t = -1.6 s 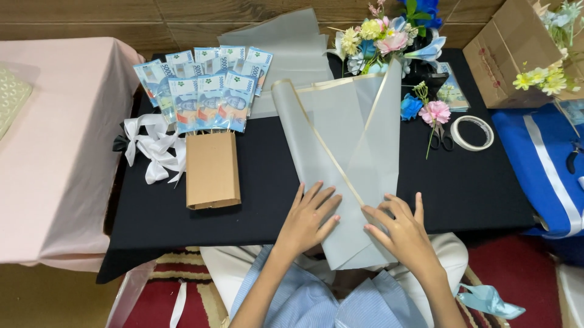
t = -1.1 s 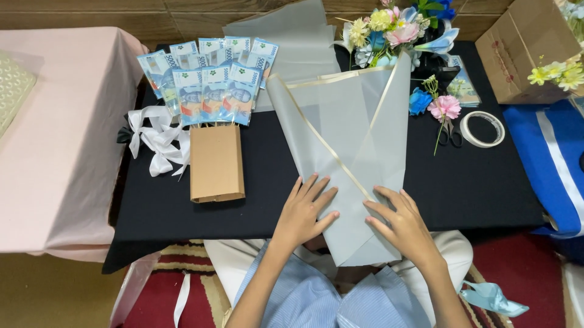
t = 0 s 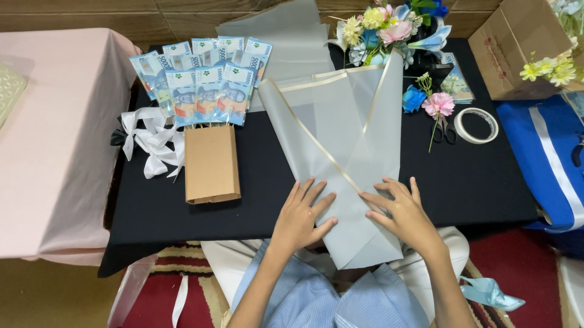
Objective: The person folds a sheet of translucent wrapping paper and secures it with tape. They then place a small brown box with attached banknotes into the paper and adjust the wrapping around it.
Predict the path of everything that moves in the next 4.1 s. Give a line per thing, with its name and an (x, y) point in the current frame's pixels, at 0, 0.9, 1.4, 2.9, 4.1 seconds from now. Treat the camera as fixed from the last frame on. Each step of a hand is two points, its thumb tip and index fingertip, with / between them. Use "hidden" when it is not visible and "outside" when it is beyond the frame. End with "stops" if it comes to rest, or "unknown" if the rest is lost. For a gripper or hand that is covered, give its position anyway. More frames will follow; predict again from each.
left hand: (338, 220)/(335, 195) (336, 220)/(334, 195) (337, 220)/(334, 195) (344, 202)/(341, 185) (344, 199)/(341, 181)
right hand: (367, 213)/(363, 197) (366, 216)/(361, 199) (365, 215)/(361, 198) (366, 210)/(360, 199) (467, 79)/(461, 74)

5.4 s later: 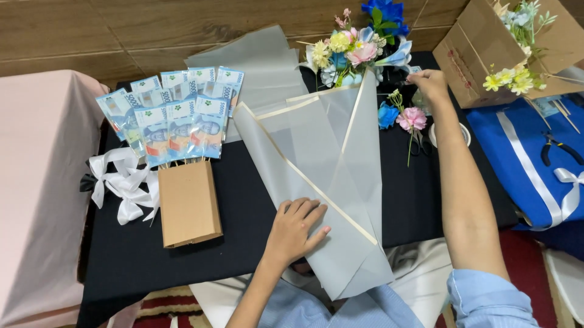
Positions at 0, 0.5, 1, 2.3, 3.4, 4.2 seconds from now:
piece of clear tape: hidden hidden hidden (413, 85) (421, 91) (357, 197)
right hand: (406, 77)/(409, 77) (415, 80)/(418, 81) (416, 92)/(419, 94) (415, 86)/(419, 95) (424, 93)/(428, 95) (356, 204)/(346, 196)

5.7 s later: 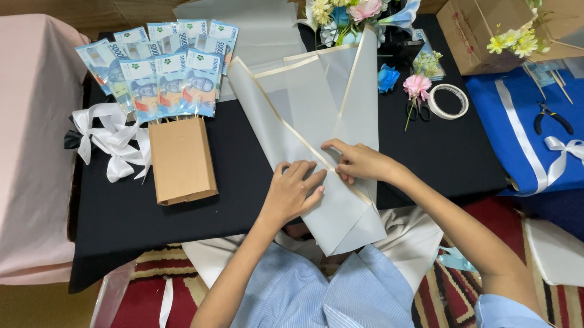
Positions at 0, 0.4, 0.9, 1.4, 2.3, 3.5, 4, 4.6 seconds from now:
left hand: (324, 187)/(325, 174) (324, 188)/(325, 175) (324, 189)/(327, 175) (326, 191)/(328, 176) (307, 204)/(298, 176) (310, 199)/(294, 173) (309, 199)/(294, 173) (303, 200)/(290, 173)
right hand: (339, 169)/(323, 152) (338, 169)/(323, 149) (339, 168)/(334, 142) (338, 165)/(336, 142) (373, 168)/(379, 159) (373, 172)/(371, 161) (373, 174)/(371, 162) (389, 176)/(397, 157)

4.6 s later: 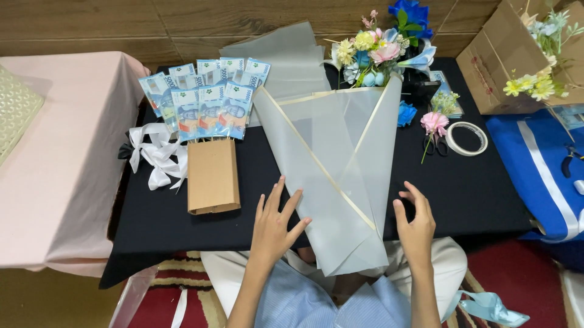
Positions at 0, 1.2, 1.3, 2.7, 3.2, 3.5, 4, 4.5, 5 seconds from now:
translucent gold-edged wrapping paper: (334, 171) (334, 171) (334, 171) (329, 178) (329, 179) (328, 179) (319, 182) (275, 133) (270, 151)
brown box with attached banknotes: (210, 134) (203, 138) (204, 139) (337, 177) (335, 178) (335, 179) (325, 183) (280, 134) (270, 148)
left hand: (312, 218)/(302, 191) (193, 203)/(189, 194) (193, 205)/(187, 195) (311, 254)/(305, 227) (314, 252)/(290, 218) (324, 251)/(294, 214) (323, 264)/(300, 219) (280, 224)/(252, 175) (272, 216)/(253, 181)
right hand: (399, 202)/(406, 184) (236, 179)/(245, 182) (238, 181)/(245, 184) (372, 238)/(359, 230) (385, 229)/(387, 220) (369, 224)/(380, 231) (359, 233)/(365, 227) (316, 186)/(324, 179) (308, 188)/(321, 182)

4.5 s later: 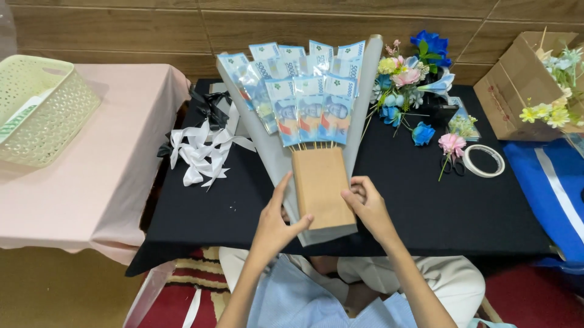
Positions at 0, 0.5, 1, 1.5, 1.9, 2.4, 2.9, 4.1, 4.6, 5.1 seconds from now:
translucent gold-edged wrapping paper: (306, 141) (299, 157) (296, 154) (297, 156) (298, 154) (301, 156) (300, 165) (296, 156) (299, 162) (297, 163)
brown box with attached banknotes: (315, 139) (303, 153) (302, 154) (301, 154) (300, 153) (304, 153) (305, 167) stops
left hand: (314, 216)/(290, 171) (306, 209)/(288, 179) (276, 199)/(270, 183) (278, 196)/(274, 179) (277, 192)/(272, 176) (279, 192)/(273, 179) (277, 191)/(271, 179) (279, 196)/(273, 183) (274, 193)/(266, 174) (281, 199)/(276, 174)
right hand: (343, 190)/(349, 185) (334, 192)/(345, 189) (318, 202)/(329, 180) (316, 201)/(326, 178) (317, 200)/(314, 182) (312, 205)/(315, 183) (316, 221)/(319, 194) (335, 195)/(341, 179) (340, 194)/(344, 183) (312, 240)/(309, 208)

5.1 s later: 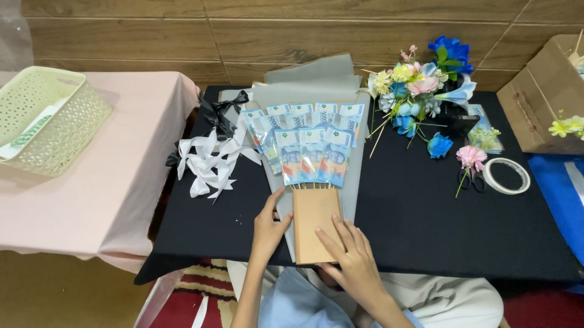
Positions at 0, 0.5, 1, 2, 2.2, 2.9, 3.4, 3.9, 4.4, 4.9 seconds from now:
translucent gold-edged wrapping paper: (307, 176) (299, 177) (296, 163) (298, 175) (299, 175) (301, 171) (303, 172) stops
brown box with attached banknotes: (314, 182) (321, 180) (362, 147) (312, 180) (312, 180) (312, 184) (313, 188) stops
left hand: (290, 215)/(284, 189) (287, 214)/(291, 202) (281, 208)/(282, 193) (282, 207)/(280, 192) (283, 207)/(280, 192) (287, 203)/(282, 186) (289, 217)/(276, 195) (293, 223)/(281, 202) stops
right hand: (320, 262)/(318, 229) (363, 235)/(341, 226) (401, 224)/(390, 211) (337, 240)/(324, 227) (333, 240)/(321, 227) (332, 243)/(321, 232) (326, 250)/(318, 237) (336, 252)/(320, 239) (345, 255)/(323, 239) (343, 251)/(323, 238)

